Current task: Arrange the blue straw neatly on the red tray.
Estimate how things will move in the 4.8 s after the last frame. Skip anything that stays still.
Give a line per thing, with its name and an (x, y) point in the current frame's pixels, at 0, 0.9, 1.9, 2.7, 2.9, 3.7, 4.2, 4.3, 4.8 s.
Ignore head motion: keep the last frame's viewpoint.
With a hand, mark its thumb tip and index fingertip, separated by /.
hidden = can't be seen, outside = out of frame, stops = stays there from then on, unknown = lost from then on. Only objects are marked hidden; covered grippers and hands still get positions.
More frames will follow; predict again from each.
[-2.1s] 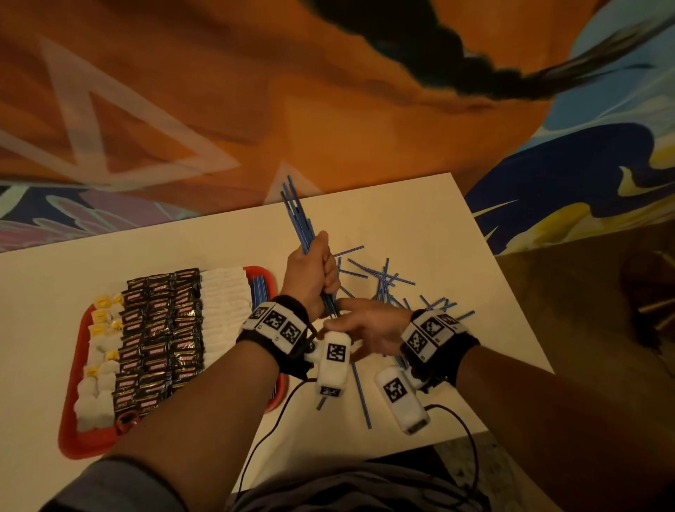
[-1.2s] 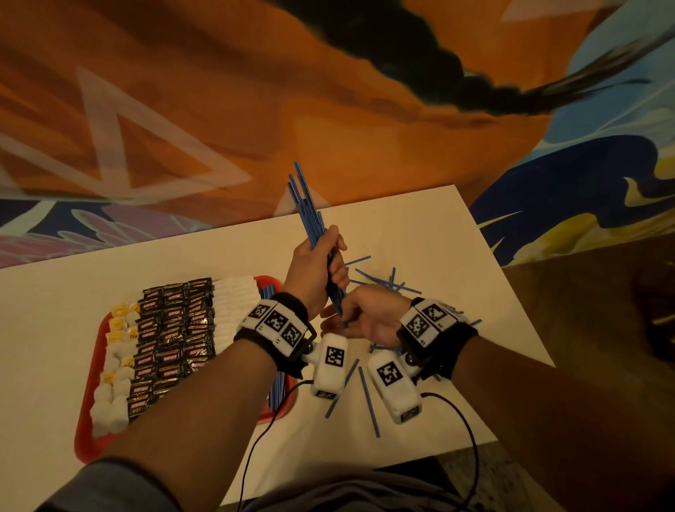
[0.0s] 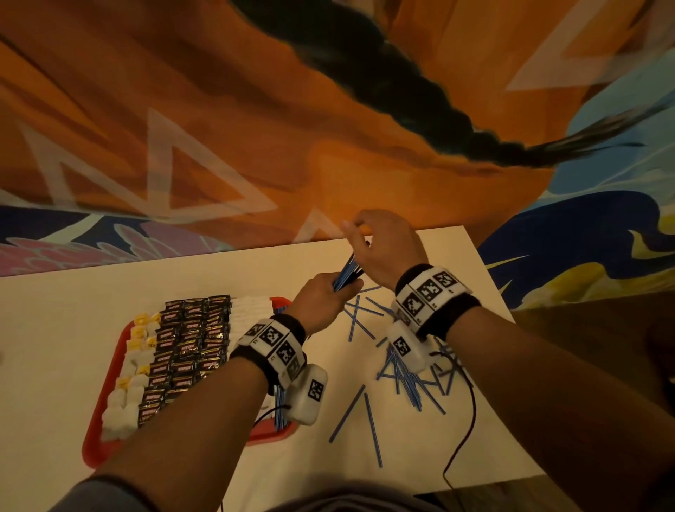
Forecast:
bundle of blue straws: (346, 274) (351, 289) (345, 293) (350, 287) (346, 274) (335, 283) (312, 290) (309, 294) (273, 308)
left hand: (359, 280)/(345, 296) (352, 298)/(340, 281) (347, 304)/(347, 275) (338, 284)/(341, 280) (323, 276)/(326, 271) (319, 247)/(316, 274) (296, 263)/(284, 281) (288, 269)/(281, 287) (269, 279)/(259, 297)
right hand: (346, 219)/(353, 233) (359, 302)/(343, 283) (351, 293)/(357, 296) (339, 300)/(360, 290) (348, 249)/(355, 260) (334, 304)/(336, 300) (332, 293)/(324, 290) (328, 295)/(320, 294) (284, 332)/(294, 339)

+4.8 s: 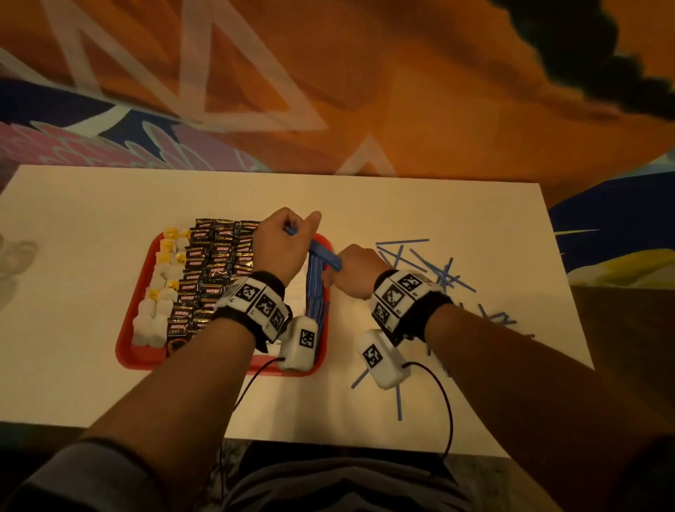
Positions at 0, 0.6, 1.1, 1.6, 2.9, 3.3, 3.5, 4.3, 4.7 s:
bundle of blue straws: (316, 248) (281, 284) (287, 309) (306, 320) (316, 266) (320, 268) (320, 270) (316, 275) (315, 286)
left hand: (316, 214)/(302, 233) (284, 269)/(284, 273) (297, 311)/(303, 304) (309, 323)/(303, 323) (316, 257)/(312, 261) (313, 262)/(307, 263) (311, 257)/(313, 252) (313, 283)/(315, 252) (312, 307)/(314, 262)
right hand: (324, 275)/(334, 285) (329, 328)/(322, 316) (332, 333)/(320, 320) (333, 337)/(326, 327) (341, 310)/(336, 305) (333, 284)/(329, 275) (326, 278)/(323, 266) (317, 290)/(317, 260) (314, 301)/(316, 283)

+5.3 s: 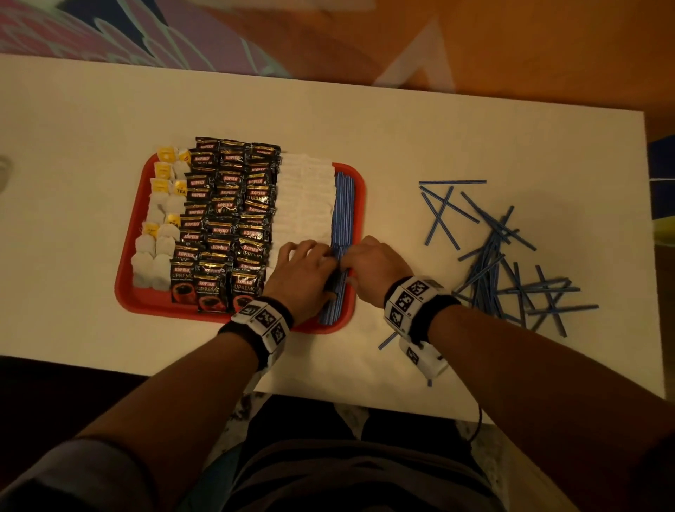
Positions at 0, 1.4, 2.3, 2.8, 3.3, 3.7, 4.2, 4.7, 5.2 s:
bundle of blue straws: (491, 279) (491, 279) (491, 279) (481, 266) (454, 259) (460, 266) (455, 262) (460, 239) (471, 215)
left hand: (337, 294)/(337, 264) (459, 220)/(451, 181) (448, 274)/(418, 252) (480, 290)/(463, 269) (458, 264)/(463, 272) (463, 273)/(469, 276) (469, 263)/(464, 273) (488, 240)/(468, 257) (495, 214)/(483, 239)
right hand: (347, 272)/(339, 267) (529, 305)/(542, 272) (524, 297)/(534, 268) (531, 308)/(521, 292) (529, 307)/(515, 295) (528, 272)/(519, 261) (486, 244)/(477, 224) (496, 173)/(489, 184) (514, 147)/(507, 153)

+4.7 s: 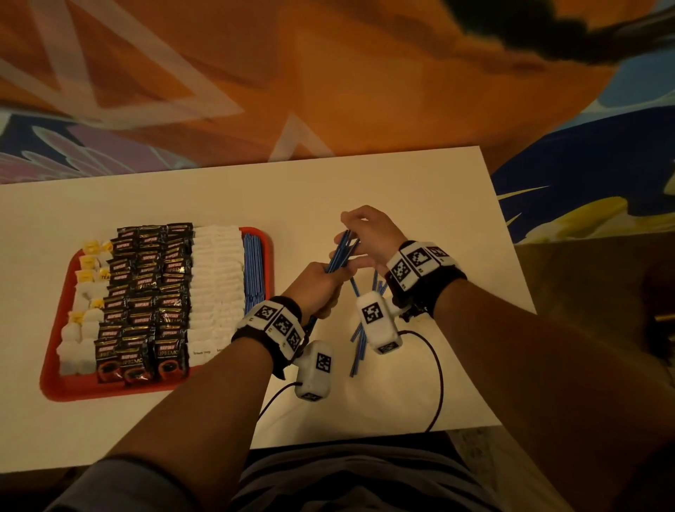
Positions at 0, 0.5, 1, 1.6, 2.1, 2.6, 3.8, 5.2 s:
bundle of blue straws: (332, 270) (324, 250) (305, 223) (281, 176) (262, 151) (258, 142) (249, 171) (234, 145)
left hand: (352, 267)/(333, 284) (345, 246)/(336, 267) (332, 210)/(321, 236) (312, 125)/(304, 162) (281, 97)/(292, 135) (295, 127)/(297, 159) (252, 169)/(245, 135) (226, 97)/(221, 134)
right hand: (340, 216)/(341, 224) (335, 196)/(328, 202) (315, 151)/(314, 150) (312, 59)/(309, 64) (304, 192)/(282, 209) (311, 149)/(271, 186) (267, 183)/(267, 164) (230, 13)/(230, 69)

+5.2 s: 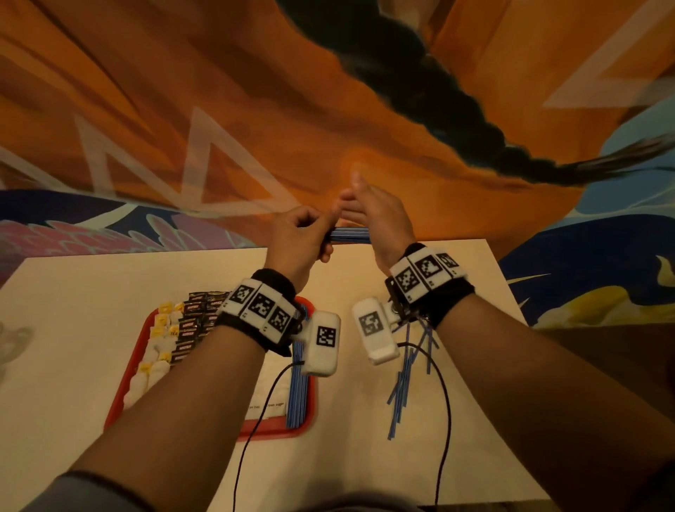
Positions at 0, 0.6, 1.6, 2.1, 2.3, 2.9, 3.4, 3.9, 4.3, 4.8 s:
bundle of blue straws: (343, 235) (307, 271) (300, 334) (299, 342) (300, 362) (303, 382) (300, 385) (300, 380) hidden hidden
small bunch of blue straws: (405, 378) (405, 378) (405, 378) (405, 378) (405, 378) (405, 378) (405, 378) (405, 378) (418, 351) (446, 328)
left hand: (334, 208)/(329, 228) (290, 250)/(295, 266) (307, 321)/(294, 326) (294, 328)/(289, 333) (298, 357)/(293, 361) (307, 384)/(295, 381) (298, 387)/(288, 388) (306, 384)/(292, 386) (388, 387)/(368, 379) (404, 361)/(402, 356)
right hand: (353, 171)/(338, 193) (309, 288)/(316, 300) (302, 345)/(309, 338) (303, 348)/(311, 343) (310, 361)/(314, 357) (312, 388)/(312, 381) (315, 389)/(310, 372) (321, 388)/(317, 371) (397, 362)/(398, 350) (423, 360)/(420, 341)

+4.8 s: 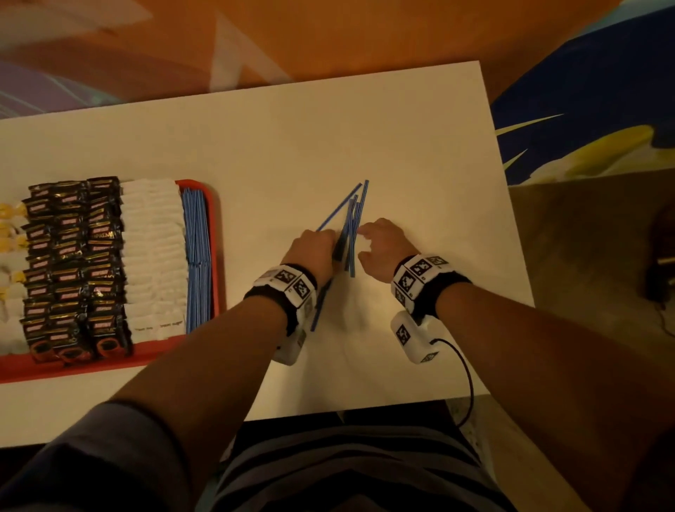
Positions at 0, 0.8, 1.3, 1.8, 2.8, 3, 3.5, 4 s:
small bunch of blue straws: (343, 245) (361, 226) (365, 225) (362, 231) (261, 237) (245, 244) (249, 260) (257, 265)
pair of blue straws: hidden hidden hidden hidden (330, 275) (316, 277) (316, 277) (322, 260)
left hand: (334, 260)/(331, 253) (353, 239)/(350, 233) (352, 235)/(349, 230) (344, 234)/(339, 232) (264, 235)/(268, 230) (248, 241)/(247, 243) (241, 240)/(249, 258) (253, 254)/(266, 267)
right hand: (360, 255)/(361, 228) (388, 261)/(374, 248) (391, 257)/(376, 246) (391, 246)/(388, 234) (316, 291)/(334, 282) (322, 295)/(330, 278) (328, 290)/(329, 280) (333, 267)/(338, 260)

